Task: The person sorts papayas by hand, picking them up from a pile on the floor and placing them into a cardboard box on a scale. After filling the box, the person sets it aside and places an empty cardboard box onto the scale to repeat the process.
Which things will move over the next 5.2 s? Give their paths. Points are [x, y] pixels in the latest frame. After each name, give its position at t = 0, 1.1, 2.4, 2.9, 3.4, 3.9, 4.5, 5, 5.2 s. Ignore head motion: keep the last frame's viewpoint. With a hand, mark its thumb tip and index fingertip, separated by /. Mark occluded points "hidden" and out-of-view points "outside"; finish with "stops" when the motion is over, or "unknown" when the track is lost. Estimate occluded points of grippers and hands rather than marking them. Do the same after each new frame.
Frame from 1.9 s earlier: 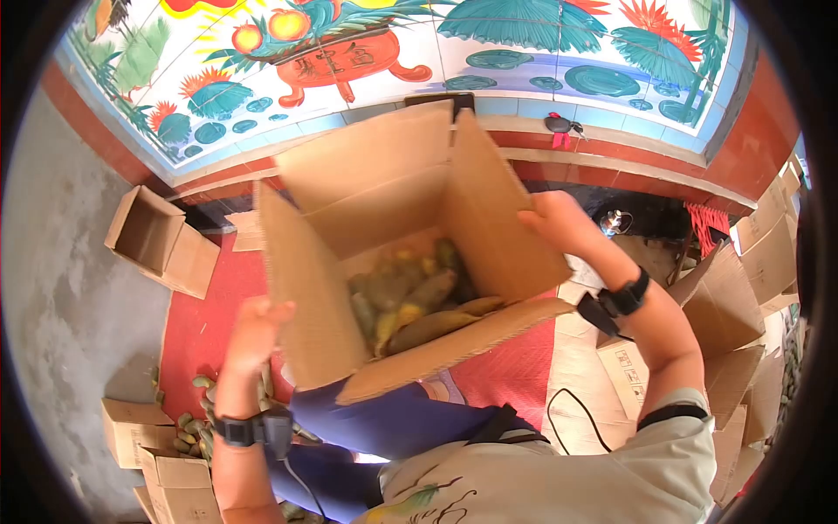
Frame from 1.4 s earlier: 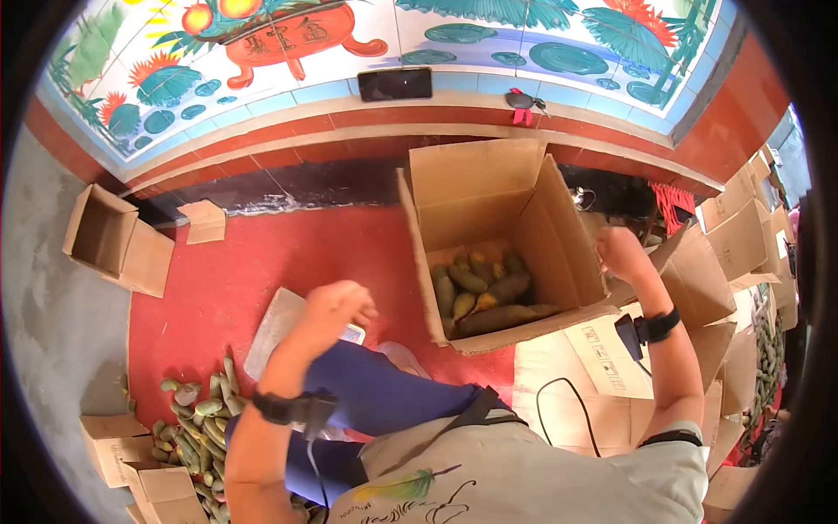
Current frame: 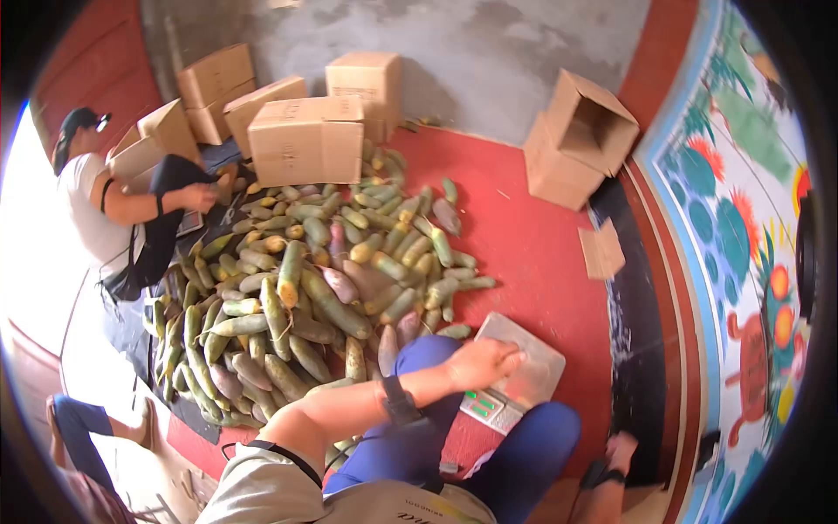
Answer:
right hand: [614, 439]/[615, 443] [555, 472]/[554, 475] [556, 484]/[557, 484] [553, 496]/[556, 498] [555, 490]/[551, 495] [547, 494]/[547, 495] stops

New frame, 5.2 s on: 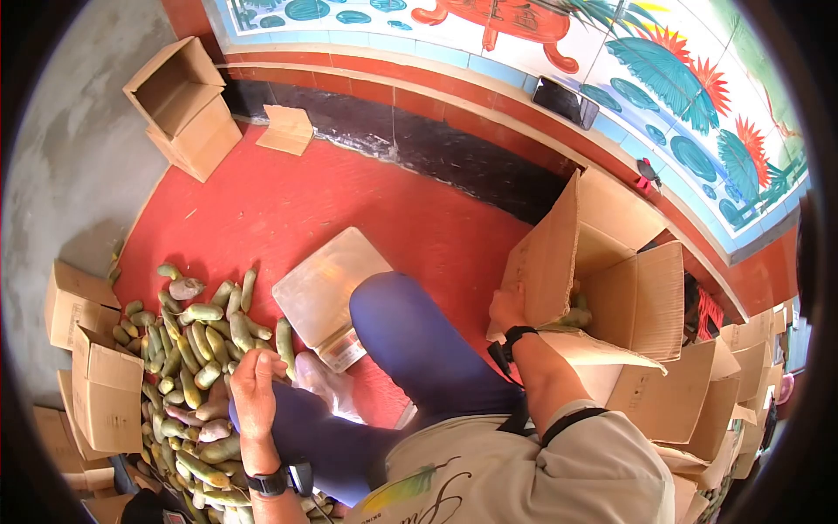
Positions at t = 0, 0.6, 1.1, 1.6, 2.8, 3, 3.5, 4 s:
open cardboard box with upright flaps: [672, 394] [672, 394] [672, 394] [672, 394] [679, 398] [675, 399] [710, 376] [793, 272]
left hand: [264, 353]/[276, 359] [262, 355]/[275, 362] [263, 354]/[278, 361] [262, 355]/[275, 360] [283, 330]/[292, 338] [280, 329]/[290, 337] [293, 337]/[297, 343] [296, 346]/[296, 349]
right hand: [497, 298]/[498, 297] [495, 299]/[497, 296] [489, 283]/[488, 284] [473, 258]/[474, 255] [689, 396]/[687, 399] [695, 391]/[694, 394] [774, 380]/[772, 383] unknown

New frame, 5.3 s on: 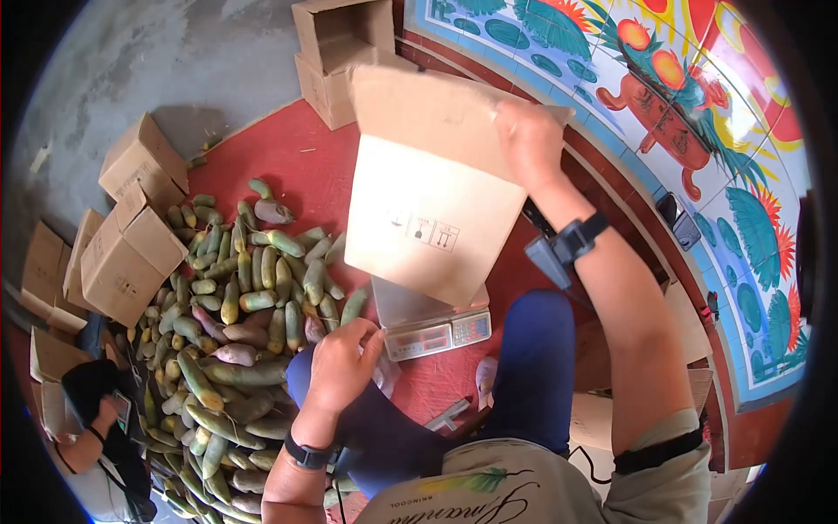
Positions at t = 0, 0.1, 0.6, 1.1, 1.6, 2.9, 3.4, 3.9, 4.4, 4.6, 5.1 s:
cardboard box filled with papayas: [642, 380] [642, 380] [642, 380] [642, 380] [649, 381] [635, 428] [651, 427] [648, 430] [641, 433] [618, 464] outside
open cardboard box with upright flaps: [439, 190] [437, 192] [467, 213] [452, 208] [441, 209] [443, 210] [454, 212] [457, 215] [441, 218] [438, 218] [424, 213]
left hand: [381, 335]/[374, 333] [382, 335]/[375, 334] [365, 329]/[329, 280] [372, 316]/[339, 272] [365, 308]/[347, 279] [359, 288]/[341, 266] [372, 297]/[362, 278] [384, 308]/[371, 284] [369, 308]/[349, 280] [369, 304]/[352, 281] [356, 294]/[341, 280]
right hand: [506, 115]/[503, 112] [497, 148]/[494, 147] [519, 278]/[521, 270] [623, 250]/[628, 241] [583, 324]/[579, 328] [562, 463]/[563, 461] [573, 422]/[558, 416] [585, 303]/[576, 303] [586, 393]/[582, 400] [576, 425]/[573, 430] [569, 499]/[570, 500]

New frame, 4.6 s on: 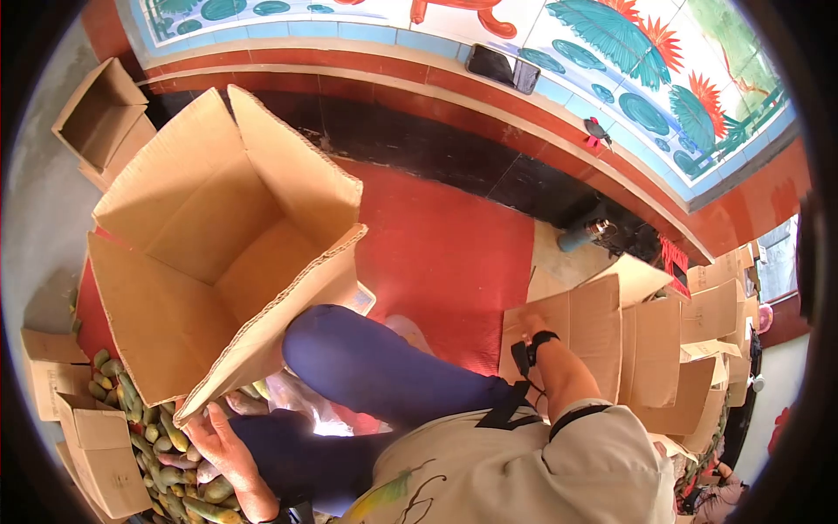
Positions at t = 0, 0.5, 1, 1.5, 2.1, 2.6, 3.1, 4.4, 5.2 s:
cardboard box filled with papayas: [589, 341] [623, 400] hidden hidden hidden hidden hidden hidden hidden
open cardboard box with upright flaps: [225, 255] [224, 250] [225, 276] [211, 284] [218, 267] [222, 264] [214, 271] [245, 228] [238, 214]
left hand: [207, 406]/[186, 393] [198, 399]/[184, 392] [212, 390]/[190, 389] [217, 384]/[188, 378] [217, 385]/[194, 372] [211, 381]/[188, 367] [202, 407]/[167, 396] [256, 457]/[240, 446] [261, 463]/[249, 451]
right hand: [524, 316]/[526, 321] [570, 380]/[572, 380] [453, 195]/[447, 186] [339, 162]/[323, 187] [339, 166]/[319, 186] [341, 171]/[321, 188] [353, 157]/[339, 176] [376, 154]/[369, 149] [376, 158]/[367, 157]

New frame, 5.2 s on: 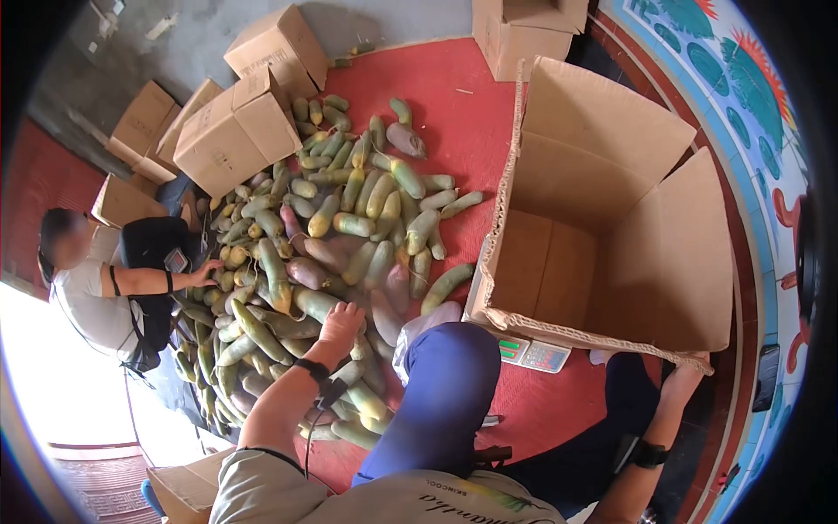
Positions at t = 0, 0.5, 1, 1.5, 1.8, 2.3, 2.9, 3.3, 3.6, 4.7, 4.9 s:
open cardboard box with upright flaps: [602, 223] [620, 251] [653, 286] [691, 288] [707, 274] [709, 267] [672, 259] [631, 274] [620, 270] [587, 254] [579, 250]
large dark green papaya: [322, 307] [313, 293] [614, 165] [661, 261] [631, 256] [602, 281] [618, 270] stops
left hand: [350, 329]/[358, 314] [286, 298]/[259, 277] [602, 81]/outside [665, 232]/[655, 180] [625, 232]/[625, 193] [595, 264]/[597, 237] [643, 250]/[639, 228] [377, 287]/[378, 266] [337, 338]/[336, 336] [343, 391]/[330, 375] [323, 359]/[305, 344]
right hand: [699, 343]/[695, 330] [718, 364]/[734, 335] [685, 365]/[696, 362] [678, 367]/[696, 365] [678, 372]/[692, 363] [674, 374]/[691, 366] [674, 363]/[685, 364] [687, 366]/[698, 356] [693, 370]/[701, 355] [696, 368]/[710, 346] [696, 368]/[711, 345]

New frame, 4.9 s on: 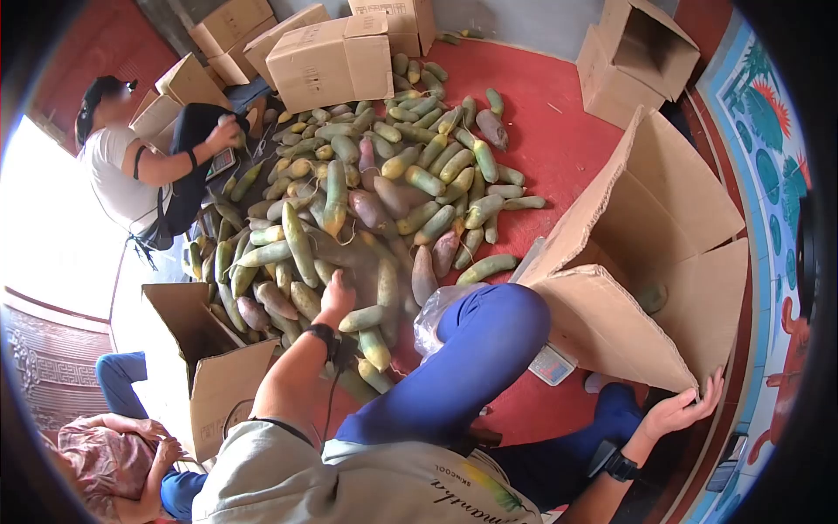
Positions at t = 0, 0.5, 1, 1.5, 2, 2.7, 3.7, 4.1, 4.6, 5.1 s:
open cardboard box with upright flaps: [635, 262] [630, 260] [643, 261] [666, 283] [675, 289] [681, 287] [675, 280] [668, 279] [663, 272] [660, 272]
green papaya with yellow end and stem: [335, 198] [334, 198] [346, 243] [386, 273] [647, 113] [625, 291] [591, 252] stops
left hand: [354, 292]/[340, 271] [349, 256]/[347, 249] [345, 283]/[343, 282] [348, 203]/[360, 225] unknown

